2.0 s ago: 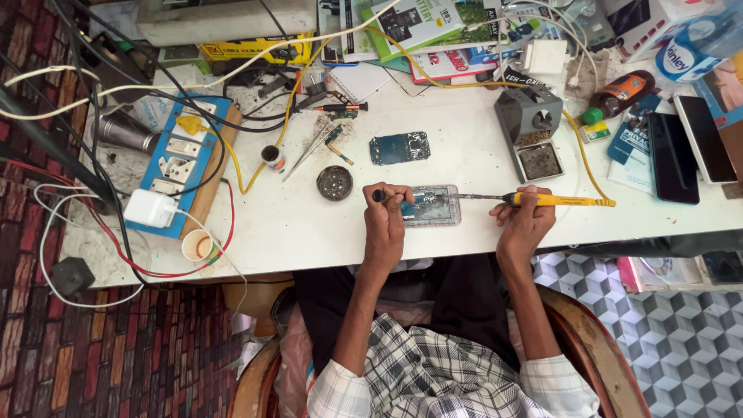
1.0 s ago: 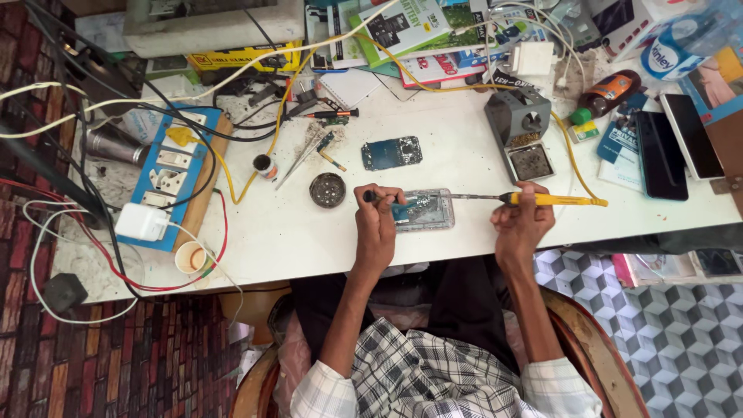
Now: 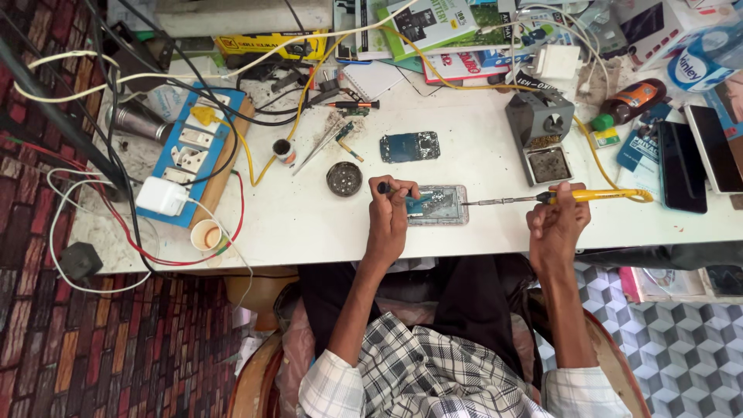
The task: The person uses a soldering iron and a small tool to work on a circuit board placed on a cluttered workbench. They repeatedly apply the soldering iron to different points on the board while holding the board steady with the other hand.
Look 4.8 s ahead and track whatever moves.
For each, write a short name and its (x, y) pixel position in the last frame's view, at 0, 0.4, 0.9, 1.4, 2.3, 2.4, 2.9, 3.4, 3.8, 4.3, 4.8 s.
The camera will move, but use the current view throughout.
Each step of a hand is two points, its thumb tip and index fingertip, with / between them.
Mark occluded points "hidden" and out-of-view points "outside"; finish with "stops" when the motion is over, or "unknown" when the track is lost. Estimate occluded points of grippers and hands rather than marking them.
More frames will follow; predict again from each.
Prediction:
yellow soldering iron: (555, 197) (542, 196) (536, 193) stops
right hand: (568, 183)/(556, 196) (553, 183)/(543, 190) (541, 182)/(532, 187) (542, 181)/(532, 187) (536, 186)/(529, 190) (542, 186)/(537, 189) (551, 187)/(540, 191) (544, 183)/(537, 188) stops

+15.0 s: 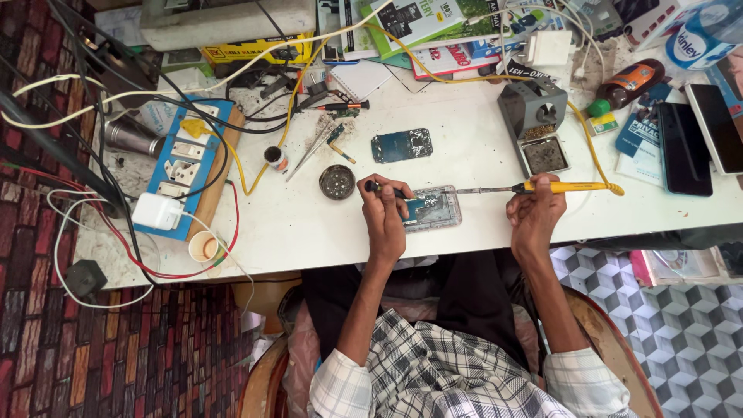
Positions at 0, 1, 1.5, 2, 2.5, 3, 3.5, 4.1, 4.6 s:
left hand: (385, 184)/(390, 185) (388, 183)/(391, 185) (393, 185)/(394, 187) (399, 187)/(398, 188) (400, 188)/(398, 189) (398, 189)/(402, 191) (398, 188)/(401, 190) stops
right hand: (547, 176)/(535, 182) (537, 176)/(529, 182) (531, 177)/(525, 183) (530, 178)/(524, 183) (535, 177)/(527, 182) (533, 177)/(525, 181) (535, 178)/(528, 182) (542, 176)/(534, 181) (547, 175)/(537, 182)

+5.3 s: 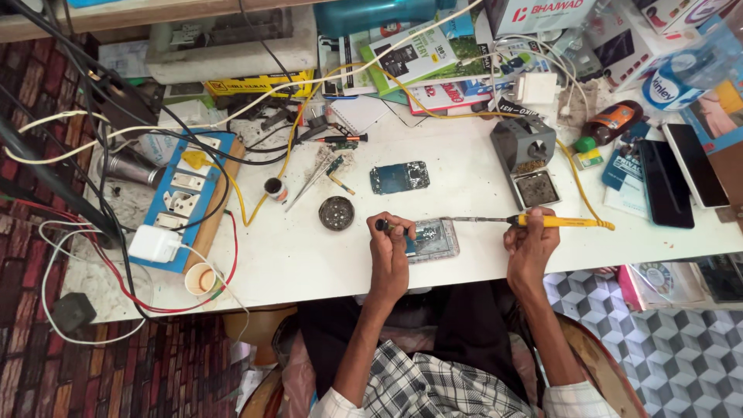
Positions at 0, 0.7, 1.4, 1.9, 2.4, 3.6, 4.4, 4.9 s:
small black and green screwdriver: (389, 226) (389, 228) (389, 230) (389, 229) (388, 227) (389, 228) (384, 229) (322, 246)
left hand: (398, 224)/(399, 225) (397, 225)/(398, 226) (396, 225)/(397, 226) (397, 226)/(398, 226) (397, 225)/(398, 225) (397, 225)/(397, 226) (385, 225)/(402, 231) (348, 239)/(317, 228)
right hand: (538, 210)/(531, 215) (531, 213)/(524, 218) (531, 213)/(525, 219) (525, 213)/(522, 222) (525, 213)/(522, 221) (524, 213)/(521, 221) (523, 215)/(519, 224) (538, 213)/(531, 219)

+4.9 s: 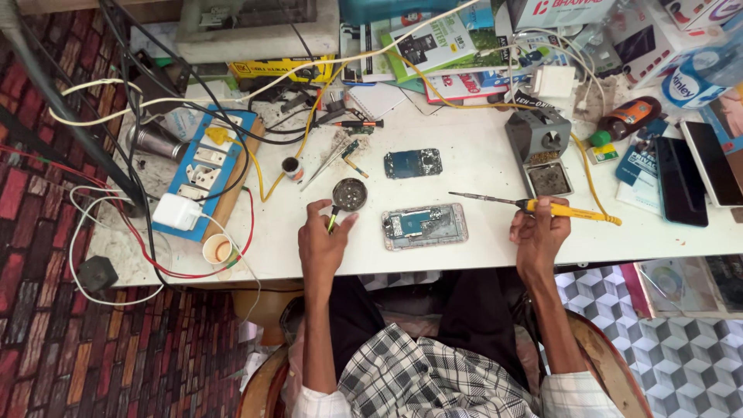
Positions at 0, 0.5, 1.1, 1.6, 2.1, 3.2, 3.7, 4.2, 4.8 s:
yellow soldering iron: (536, 206) (539, 208) (545, 216) (538, 221) (551, 218) (530, 228) (532, 223) (531, 202) (541, 204)
small black and green screwdriver: (332, 219) (356, 193) (451, 195) (448, 204) (455, 207) (427, 221) (420, 225) (345, 209) (379, 192)
round metal tin: (349, 194) (377, 187) (464, 199) (452, 191) (464, 191) (438, 195) (429, 198) (363, 200) (351, 201)
left hand: (358, 214)/(329, 203) (393, 199)/(363, 167) (471, 222)/(457, 178) (452, 213)/(446, 172) (468, 211)/(456, 174) (439, 216)/(423, 179) (430, 216)/(415, 181) (385, 212)/(339, 191) (379, 189)/(391, 187)
right hand: (546, 197)/(539, 203) (551, 199)/(539, 203) (556, 211)/(549, 209) (538, 210)/(541, 215) (559, 212)/(559, 209) (529, 213)/(535, 218) (533, 211)/(536, 217) (541, 195)/(527, 195) (546, 198)/(539, 196)

